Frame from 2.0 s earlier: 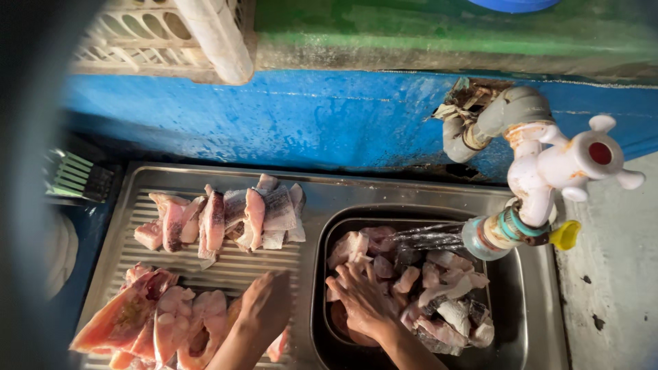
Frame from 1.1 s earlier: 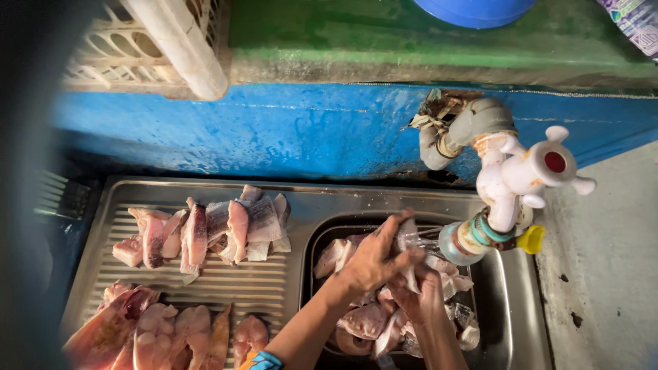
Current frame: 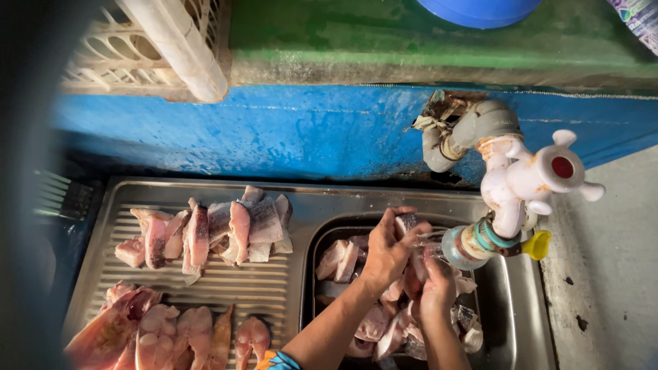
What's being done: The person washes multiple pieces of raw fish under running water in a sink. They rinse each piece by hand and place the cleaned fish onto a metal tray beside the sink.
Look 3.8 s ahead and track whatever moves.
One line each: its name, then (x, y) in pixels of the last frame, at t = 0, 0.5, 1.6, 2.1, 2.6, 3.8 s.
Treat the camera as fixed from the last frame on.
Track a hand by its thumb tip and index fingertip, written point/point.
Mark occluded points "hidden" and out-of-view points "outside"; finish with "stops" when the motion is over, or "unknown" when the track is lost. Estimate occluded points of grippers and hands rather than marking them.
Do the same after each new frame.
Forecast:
thick pink fish slice: (411, 247) (405, 229) (168, 237) stops
short pink fish slice: hidden hidden (361, 266) (405, 247) (398, 243) (409, 252)
left hand: (419, 226)/(412, 213) (400, 205)/(391, 187) (266, 216)/(263, 213) (402, 226)/(402, 225) (406, 231)/(397, 236) (406, 245)/(401, 231)
right hand: (429, 259)/(422, 256) (432, 263)/(425, 269) (371, 261)/(372, 257) (415, 265)/(413, 268) (411, 261)/(406, 254) (427, 257)/(425, 252)

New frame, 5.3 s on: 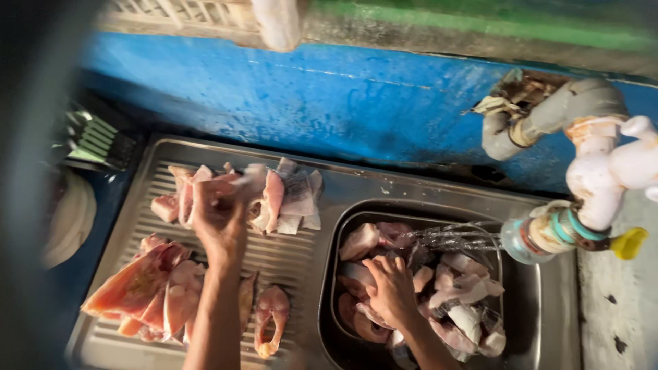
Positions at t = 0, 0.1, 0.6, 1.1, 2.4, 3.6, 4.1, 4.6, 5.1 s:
short pink fish slice: (247, 185) (231, 191) (247, 204) stops
grey-skinned fish slice: (357, 275) (353, 279) (368, 272) (437, 232) (463, 250) (263, 277) (283, 275) stops
long pink fish slice: hidden hidden hidden hidden hidden (392, 248) (410, 252) (451, 235) (454, 233)
left hand: (247, 191)/(233, 191) (234, 190)/(220, 192) (298, 229)/(295, 215) (457, 227)/(436, 201) (456, 239)/(462, 237) (265, 298)/(252, 265) (317, 266)/(298, 237) (470, 251)/(436, 212) (457, 249)/(429, 233)
right hand: (370, 287)/(368, 261) (370, 295)/(364, 266) (369, 277)/(366, 270) (452, 255)/(438, 245) (490, 249)/(486, 248) (384, 272)/(385, 240) (424, 245)/(433, 231) (477, 222)/(472, 216) (462, 223)/(461, 210)

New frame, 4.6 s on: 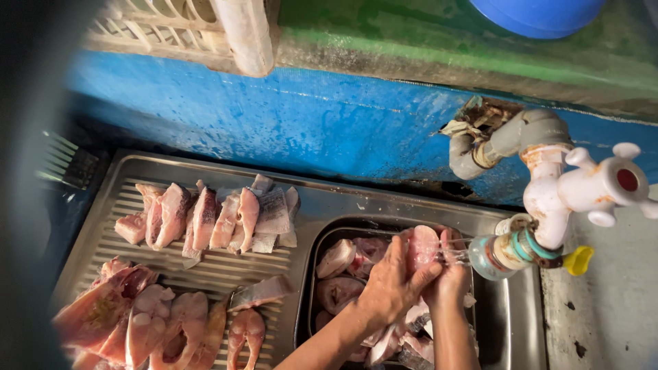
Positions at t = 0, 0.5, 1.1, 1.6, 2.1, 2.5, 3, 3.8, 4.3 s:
long pink fish slice: (423, 250) (426, 248) (423, 261) (424, 254) (424, 256) (427, 248) (429, 259) (264, 281) (217, 287)
left hand: (440, 266)/(408, 228) (428, 264)/(403, 248) (426, 284)/(418, 236) (408, 244)/(409, 257) (422, 268)/(433, 262) (413, 249)/(412, 225) (401, 237)/(412, 241) (248, 283)/(250, 270) (231, 286)/(226, 267)
right hand: (447, 237)/(443, 231) (433, 239)/(432, 225) (441, 248)/(440, 233) (430, 256)/(430, 234) (449, 253)/(444, 238) (454, 260)/(456, 239) (453, 272)/(457, 251) (383, 294)/(387, 279) (391, 301)/(403, 293)

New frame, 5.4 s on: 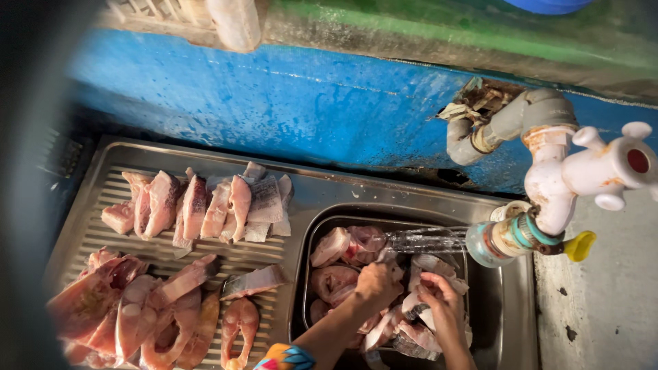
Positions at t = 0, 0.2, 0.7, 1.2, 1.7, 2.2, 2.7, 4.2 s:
bony fish head half: (405, 283) (399, 286) (393, 245) (397, 242) (390, 251) (389, 253) (399, 245) (397, 235)
left hand: (399, 285)/(393, 265) (386, 273)/(389, 270) (387, 251)/(375, 245) (379, 255)/(383, 224) (376, 258)/(379, 229) (369, 261)/(375, 233) (399, 250)/(390, 220) (386, 227)/(379, 212)
right hand: (421, 289)/(420, 276) (429, 279)/(426, 268) (410, 246)/(413, 229) (408, 253)/(413, 245) (415, 243)/(421, 214) (409, 244)/(409, 232) (413, 251)/(419, 225) (408, 254)/(421, 250)

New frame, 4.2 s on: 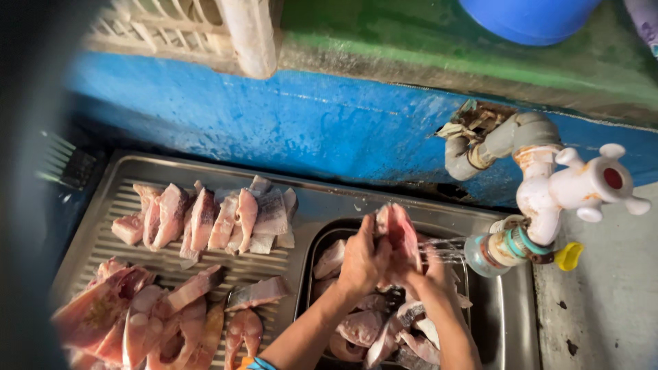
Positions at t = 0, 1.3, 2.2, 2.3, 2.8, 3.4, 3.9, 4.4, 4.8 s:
bony fish head half: (398, 245) (404, 242) (417, 259) (419, 258) (404, 237) (202, 341) (182, 355) stops
broad pale fish chunk: (361, 328) (361, 328) (361, 328) (361, 328) (361, 328) (352, 319) (379, 297) (419, 252) (417, 253)
left hand: (387, 237)/(380, 223) (403, 255)/(392, 250) (406, 267)/(401, 255) (396, 265)/(401, 256) (384, 241)/(392, 223) (201, 337)/(196, 304) (310, 288)/(296, 269) (406, 231)/(406, 235) (408, 230)/(409, 238)
right hand: (409, 264)/(421, 260) (418, 264)/(416, 259) (440, 269)/(439, 259) (445, 268)/(446, 258) (429, 273)/(427, 284) (359, 337)/(349, 303) (376, 285)/(384, 286) (433, 241)/(439, 225) (427, 243)/(433, 226)

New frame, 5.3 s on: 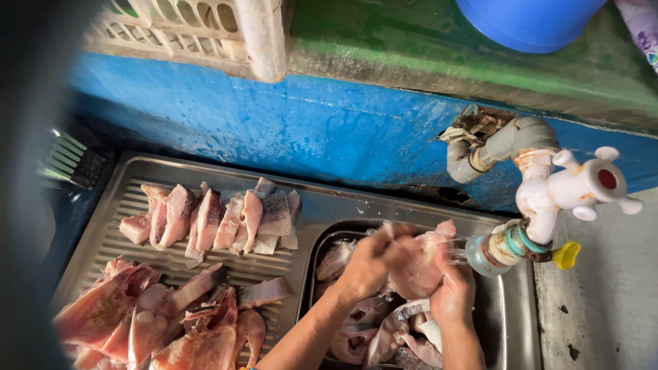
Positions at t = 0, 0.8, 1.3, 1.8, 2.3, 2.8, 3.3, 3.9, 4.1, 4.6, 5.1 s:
broad pale fish chunk: (422, 261) (434, 263) (389, 230) (202, 315) (191, 315) stops
thin pale fish slice: hidden hidden hidden (407, 312) (418, 273) (423, 250) (426, 246) (320, 209) (206, 201) (189, 220) (189, 220)
small silver-skinned fish piece: hidden hidden hidden hidden hidden hidden hidden hidden (436, 285) (426, 284) (412, 252)
left hand: (409, 245)/(412, 231) (422, 280)/(420, 273) (386, 221)/(384, 208) (197, 318)/(186, 301) (284, 284)/(290, 255) (439, 240)/(426, 233) (434, 237)/(436, 232) (317, 205)/(320, 193) (214, 191)/(215, 188) (278, 234)/(288, 235) (419, 274)/(397, 247)
right hand: (445, 256)/(440, 239) (459, 247)/(461, 235) (369, 309)/(364, 291) (418, 315)/(410, 298) (420, 267)/(419, 255) (428, 272)/(430, 257) (442, 268)/(443, 273) (429, 284)/(425, 287) (435, 286)/(438, 269) (428, 308)/(429, 288) (422, 251)/(418, 231)

